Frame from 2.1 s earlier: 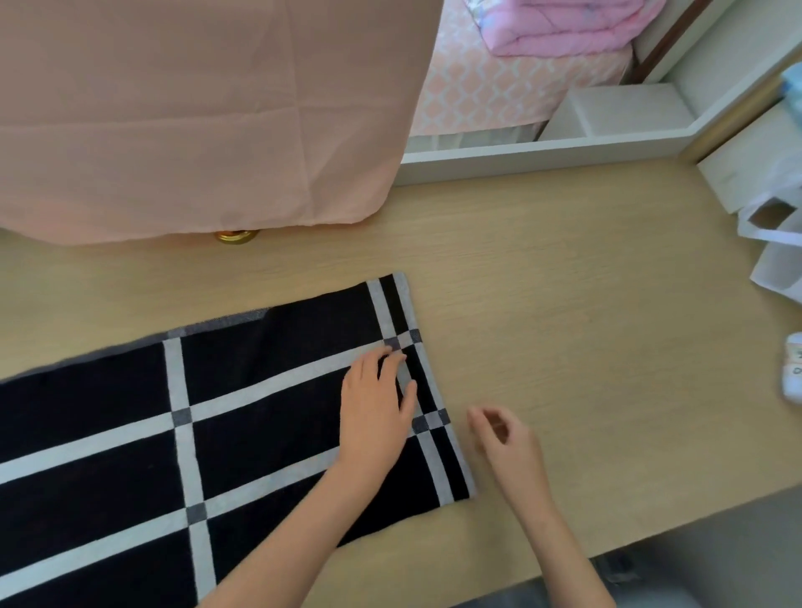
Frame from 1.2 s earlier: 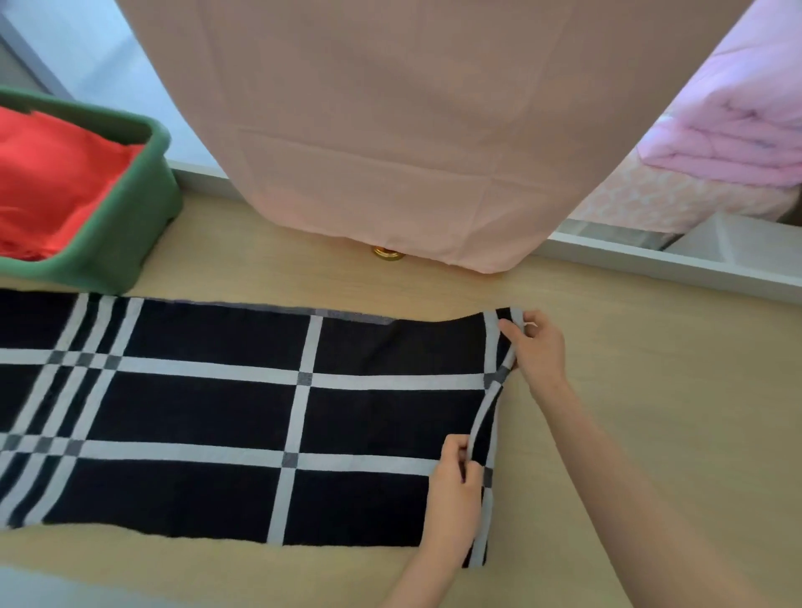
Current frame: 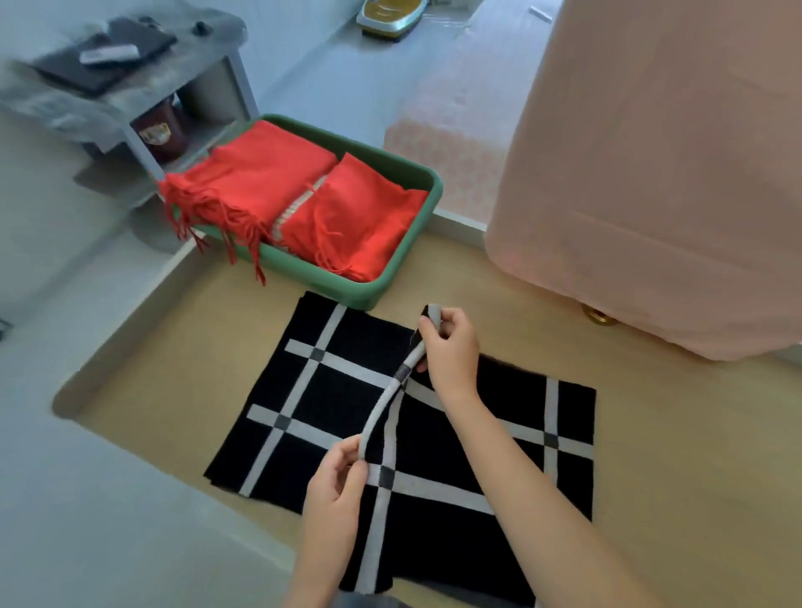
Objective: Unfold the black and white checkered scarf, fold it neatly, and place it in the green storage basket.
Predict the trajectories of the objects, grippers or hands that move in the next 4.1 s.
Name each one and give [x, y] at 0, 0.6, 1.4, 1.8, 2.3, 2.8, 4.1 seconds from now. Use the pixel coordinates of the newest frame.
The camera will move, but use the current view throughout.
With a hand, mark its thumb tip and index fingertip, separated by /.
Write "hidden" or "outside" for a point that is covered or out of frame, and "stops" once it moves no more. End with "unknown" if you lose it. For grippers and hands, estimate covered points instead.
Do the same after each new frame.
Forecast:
black and white checkered scarf: [407, 441] [365, 411] [407, 430] [494, 472] [509, 483] [502, 470] [475, 459]
left hand: [365, 461]/[383, 442] [231, 402]/[237, 394] [290, 442]/[277, 432] [391, 478]/[383, 470] [404, 492]/[406, 479] [382, 465]/[384, 463] [341, 494]/[323, 459]
right hand: [426, 317]/[427, 319] [293, 292]/[291, 293] [316, 384]/[331, 348] [420, 428]/[433, 387] [436, 387]/[430, 371] [415, 340]/[427, 333] [398, 331]/[407, 331]

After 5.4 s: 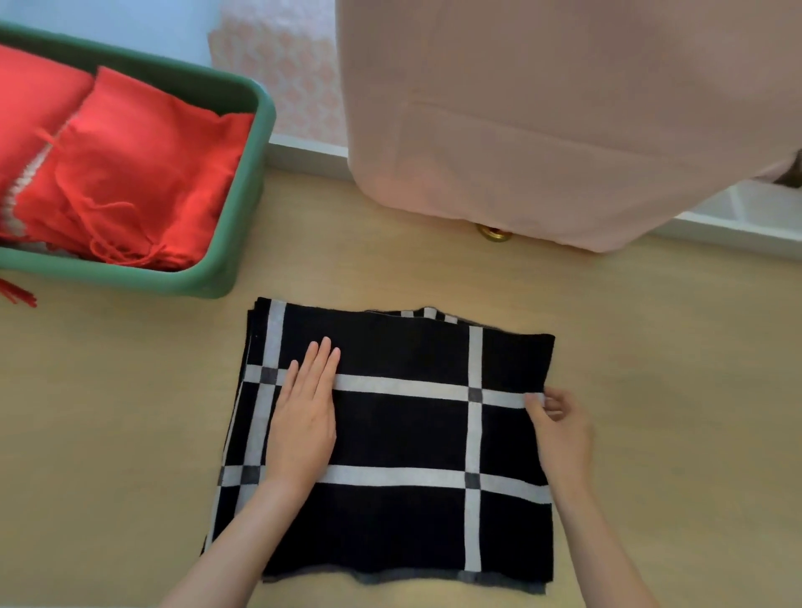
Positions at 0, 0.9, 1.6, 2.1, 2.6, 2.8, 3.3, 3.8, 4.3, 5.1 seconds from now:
black and white checkered scarf: [388, 441] [356, 444] [371, 440] [386, 443] [380, 449] [379, 447] [380, 448] [393, 446] [393, 447] [400, 440]
left hand: [321, 392]/[331, 349] [323, 390]/[331, 348] [351, 392]/[335, 346] [348, 391]/[337, 346] [409, 463]/[402, 414] [405, 470]/[398, 418] [433, 435]/[426, 390] [439, 437]/[435, 391] stops
right hand: [530, 392]/[538, 385] [465, 361]/[458, 369] [521, 435]/[517, 442] [550, 474]/[547, 484] [529, 474]/[537, 465] [537, 473]/[544, 470] [462, 383]/[480, 368] [565, 381]/[570, 372] [547, 375]/[544, 360] [585, 359]/[593, 344]

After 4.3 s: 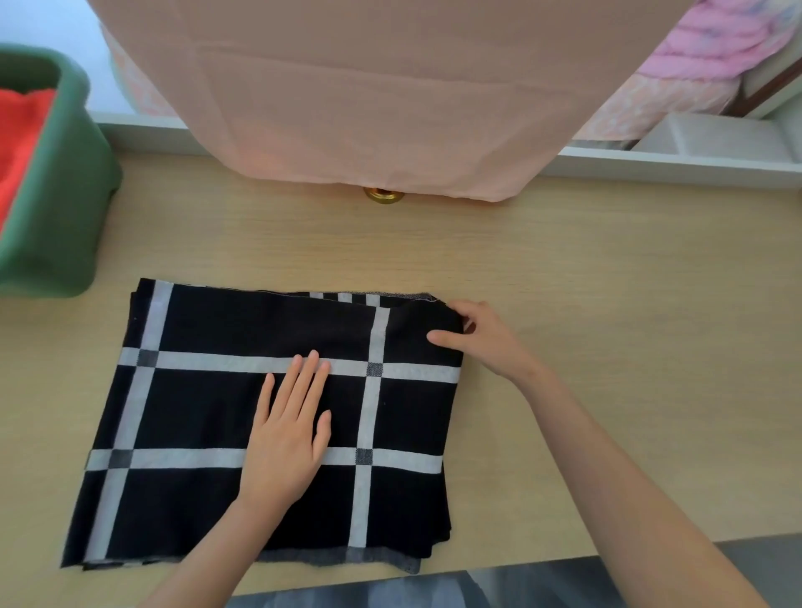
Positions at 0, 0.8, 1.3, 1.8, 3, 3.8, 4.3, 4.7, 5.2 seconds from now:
black and white checkered scarf: [269, 426] [278, 419] [274, 419] [271, 420] [306, 424] [306, 424] [306, 418] [298, 420] [218, 428]
left hand: [323, 410]/[318, 364] [322, 409]/[317, 363] [428, 454]/[417, 425] [395, 437]/[393, 419] [331, 345]/[325, 307] [347, 345]/[338, 307] [447, 420]/[434, 389] [460, 436]/[432, 396] [188, 487]/[175, 449]
right hand: [426, 334]/[426, 318] [469, 312]/[480, 296] [398, 498]/[406, 458] [414, 514]/[411, 467] [477, 386]/[490, 381] [462, 337]/[474, 336] [456, 301]/[472, 295] [440, 286]/[444, 279] [189, 265]/[198, 264]

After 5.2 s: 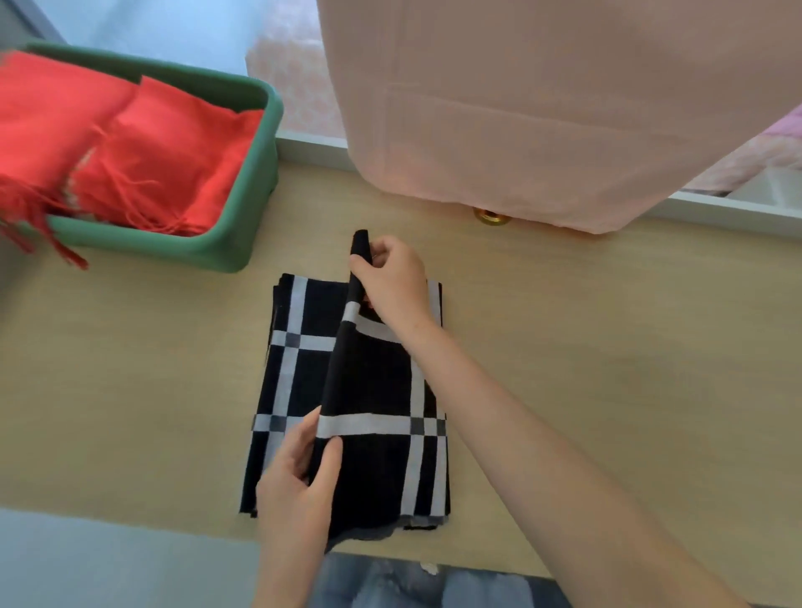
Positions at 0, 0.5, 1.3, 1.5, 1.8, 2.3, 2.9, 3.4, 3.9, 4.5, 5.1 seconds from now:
black and white checkered scarf: [357, 395] [338, 398] [337, 400] [337, 400] [337, 400] [340, 393] [358, 330] [353, 347] [376, 364] [377, 358] [359, 347]
left hand: [338, 438]/[335, 403] [281, 434]/[273, 388] [299, 449]/[302, 404] [294, 494]/[306, 449] [265, 532]/[288, 481] [253, 453]/[283, 431] [319, 351]/[269, 286] [275, 339]/[266, 312] [299, 346]/[271, 308] [302, 339]/[279, 327] [290, 352]/[276, 346]
right hand: [353, 255]/[358, 256] [292, 332]/[308, 286] [373, 458]/[385, 404] [386, 487]/[375, 435] [416, 517]/[387, 476] [408, 421]/[398, 418] [403, 258]/[404, 281] [407, 323]/[409, 320] [432, 367]/[436, 354] [436, 339]/[458, 330] [405, 291]/[410, 287]

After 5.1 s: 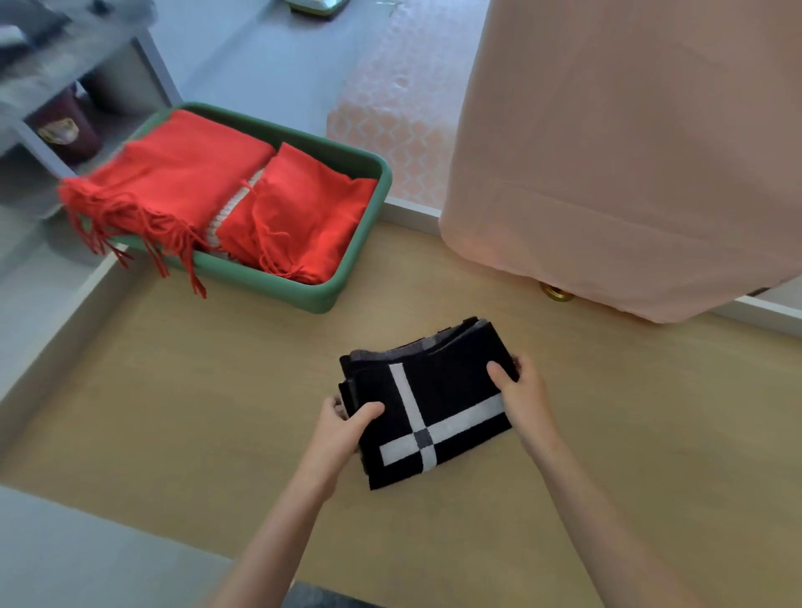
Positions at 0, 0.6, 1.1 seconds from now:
black and white checkered scarf: [429, 401] [307, 171] [315, 220]
left hand: [380, 401]/[363, 392] [255, 201]/[173, 168] [296, 239]/[283, 201]
right hand: [490, 358]/[492, 353] [324, 98]/[328, 95] [309, 193]/[315, 155]

